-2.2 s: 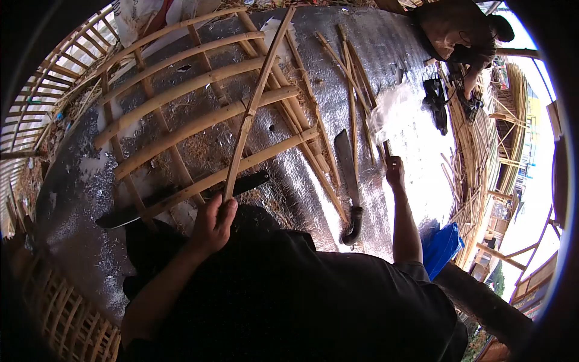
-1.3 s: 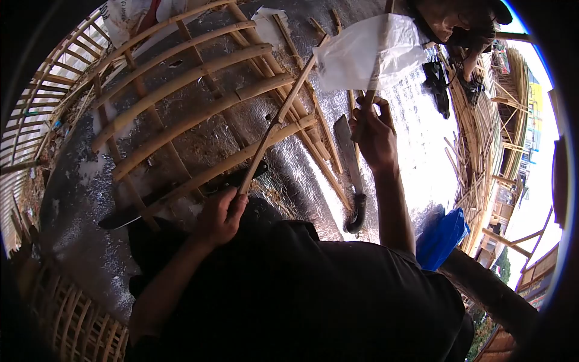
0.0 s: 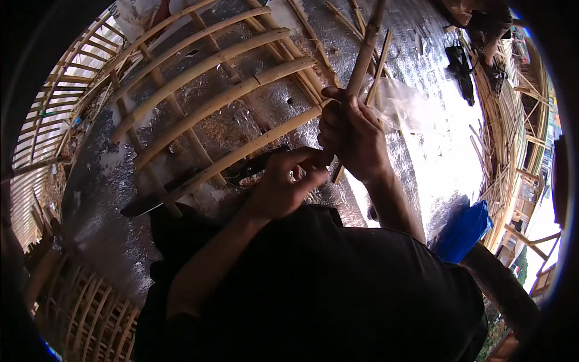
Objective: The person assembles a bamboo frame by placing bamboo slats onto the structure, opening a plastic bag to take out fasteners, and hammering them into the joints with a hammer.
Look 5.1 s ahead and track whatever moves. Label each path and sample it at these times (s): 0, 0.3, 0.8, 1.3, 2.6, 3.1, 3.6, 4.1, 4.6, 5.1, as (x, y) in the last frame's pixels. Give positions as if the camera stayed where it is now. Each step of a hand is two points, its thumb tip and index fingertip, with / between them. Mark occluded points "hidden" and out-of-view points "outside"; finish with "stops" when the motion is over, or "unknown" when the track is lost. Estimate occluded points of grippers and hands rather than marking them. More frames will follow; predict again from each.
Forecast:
sturdy brown bamboo slat: (364, 59) (349, 57) (250, 84) (174, 118) (174, 103) (175, 98) (171, 98) (171, 99) (189, 57) (190, 56)
flat straight bamboo slat: (177, 110) (177, 110) (177, 110) (177, 110) (177, 110) (175, 115) (203, 143) (209, 145) (195, 137) (65, 169)
bamboo lattice frame: (204, 81) (204, 81) (204, 81) (204, 81) (204, 81) (204, 81) (204, 81) (204, 81) (189, 75) (184, 72)
left hand: (325, 167)/(326, 162) (324, 176)/(323, 167) (195, 144)/(188, 148) (195, 150)/(188, 144) (195, 145)/(193, 146) (225, 179)/(227, 194) (265, 236)/(260, 235) (226, 203)/(250, 212) (199, 203)/(214, 205) (76, 169)/(84, 166)
right hand: (356, 95)/(325, 89) (345, 90)/(314, 88) (269, 164)/(269, 158) (222, 173)/(218, 158) (219, 144)/(215, 136) (222, 137)/(220, 125) (221, 134)/(216, 120) (226, 137)/(221, 126) (232, 114)/(224, 91) (236, 127)/(230, 104)

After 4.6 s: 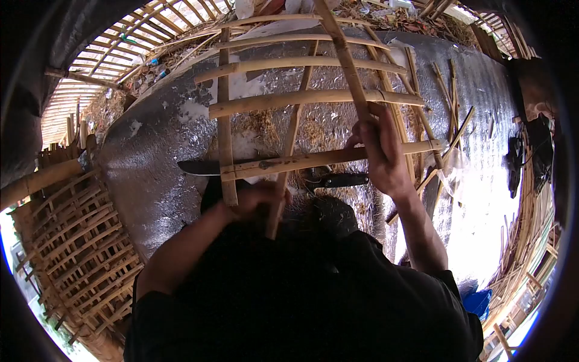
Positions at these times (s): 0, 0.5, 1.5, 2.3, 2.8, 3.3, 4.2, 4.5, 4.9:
sturdy brown bamboo slat: (348, 65) (339, 63) (313, 75) (180, 113) (286, 90) (283, 98) stops
flat straight bamboo slat: (292, 131) (143, 93) (433, 171) stops
bamboo lattice frame: (309, 74) (309, 69) (313, 83) (307, 79) (304, 81) (311, 88) (330, 85) (317, 87) (310, 87)
left hand: (281, 191)/(290, 199) (160, 99)/(167, 102) (321, 107)/(307, 106) (174, 106)/(184, 105) (287, 110)/(283, 112) (195, 112)/(194, 103) (300, 144)/(299, 135) stops
right hand: (363, 130)/(363, 108) (351, 141)/(354, 120) (332, 152)/(330, 136) (321, 172)/(320, 160) (323, 177)/(323, 164) (322, 179)/(319, 163) (326, 184)/(323, 162) (322, 191)/(322, 161) (323, 185)/(321, 162)

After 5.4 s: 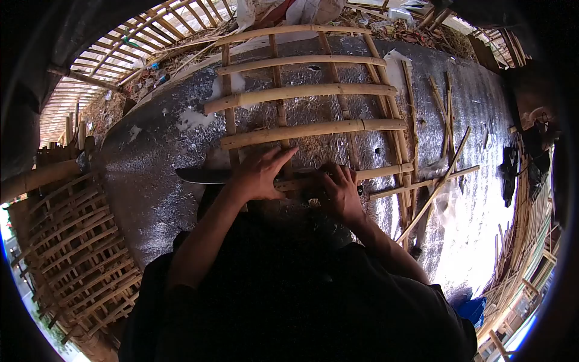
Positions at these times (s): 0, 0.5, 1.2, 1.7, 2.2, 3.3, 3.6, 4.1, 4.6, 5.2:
translucent plastic bag: (447, 202) (447, 202) (447, 202) (447, 202) (447, 202) (447, 202) (441, 211) (532, 234) (458, 142) (404, 164)
left hand: (286, 197)/(296, 146) (284, 196)/(295, 147) (286, 199)/(296, 145) (280, 190)/(278, 166) (276, 190)/(277, 166) (288, 186)/(288, 169) (290, 183)/(291, 169) (293, 183)/(293, 170) (307, 176)/(306, 161) (392, 160)/(395, 161)
right hand: (319, 192)/(317, 172) (319, 190)/(316, 174) (317, 194)/(313, 177) (297, 188)/(296, 167) (287, 185)/(296, 166) (422, 189)/(429, 183) (446, 225)/(447, 222) (526, 239)/(529, 237) (467, 170)/(470, 160) (405, 180)/(432, 151)

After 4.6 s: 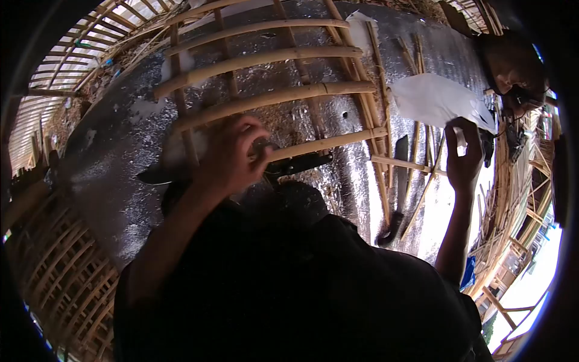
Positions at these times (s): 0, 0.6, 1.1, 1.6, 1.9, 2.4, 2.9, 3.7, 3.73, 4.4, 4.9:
translucent plastic bag: (436, 101) (376, 128) outside (163, 174) (173, 55) (208, 29) (226, 14) (240, 22) (235, 22) (212, 20) (233, 39)
left hand: (269, 151)/(265, 135) (363, 124)/(366, 125) (300, 14)/outside (193, 50)/(187, 36) (166, 36)/(175, 26) (199, 34)/(211, 19) (216, 30)/(213, 24) (240, 54)/(232, 5) (237, 54)/(228, 4) (167, 42)/(195, 26) (225, 26)/(249, 2)
right hand: (448, 131)/(451, 121) (381, 145)/(409, 111) outside (233, 43)/(314, 40) (275, 15)/(281, 12) (267, 19)/outside (278, 2)/outside (284, 15)/outside (282, 11)/outside (264, 13)/(250, 15) (277, 44)/(275, 32)

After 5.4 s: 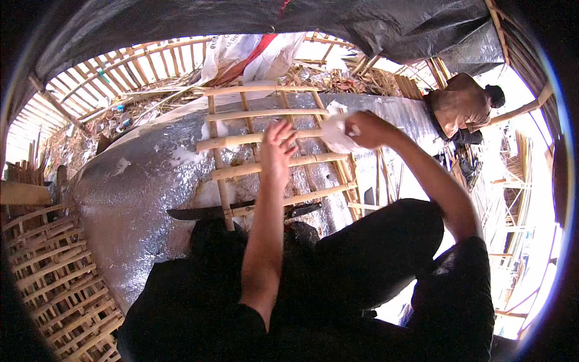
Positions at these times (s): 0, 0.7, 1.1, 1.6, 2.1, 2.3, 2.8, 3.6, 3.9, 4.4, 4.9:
translucent plastic bag: (337, 130) (379, 188) (381, 192) stops
black claw hammer: (301, 210) (301, 210) (301, 210) (296, 209) (301, 221) (307, 223) (320, 216) (315, 199) stops
left hand: (272, 123)/(284, 122) (263, 164)/(261, 160) (263, 213)/(261, 196) (267, 217)/(264, 198) (269, 216)/(271, 187) (259, 213)/(260, 189) (259, 211)/(259, 195) (220, 181)/(223, 171) (258, 203)/(254, 182) (274, 217)/(268, 184) (273, 217)/(268, 185)
right hand: (353, 137)/(348, 135) (382, 192)/(381, 189) (393, 189)/(395, 185) (306, 216)/(302, 210) (314, 228)/(307, 219) (316, 226)/(312, 218) (337, 220)/(334, 212) (340, 197)/(339, 186) (373, 196)/(372, 192) (307, 193)/(307, 188) (302, 194)/(301, 188)

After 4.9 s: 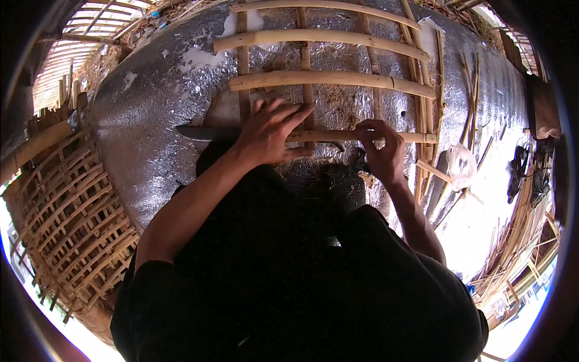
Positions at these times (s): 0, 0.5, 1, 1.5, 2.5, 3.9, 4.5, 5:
black claw hammer: (365, 167) (365, 167) (365, 167) (365, 167) (378, 174) (342, 154) (328, 160) (340, 168)
left hand: (309, 155)/(311, 106) (301, 146)/(308, 123) (300, 144)/(304, 130) (306, 144)/(309, 135) (309, 140)/(309, 135) (306, 143)/(303, 128) (306, 143)/(299, 133) (305, 143)/(300, 133)
right hand: (360, 133)/(361, 124) (321, 139)/(320, 132) (322, 140)/(315, 134) (319, 145)/(314, 137) (381, 192)/(379, 175) (350, 170)/(360, 140) (339, 172)/(346, 151) (338, 171)/(346, 150)

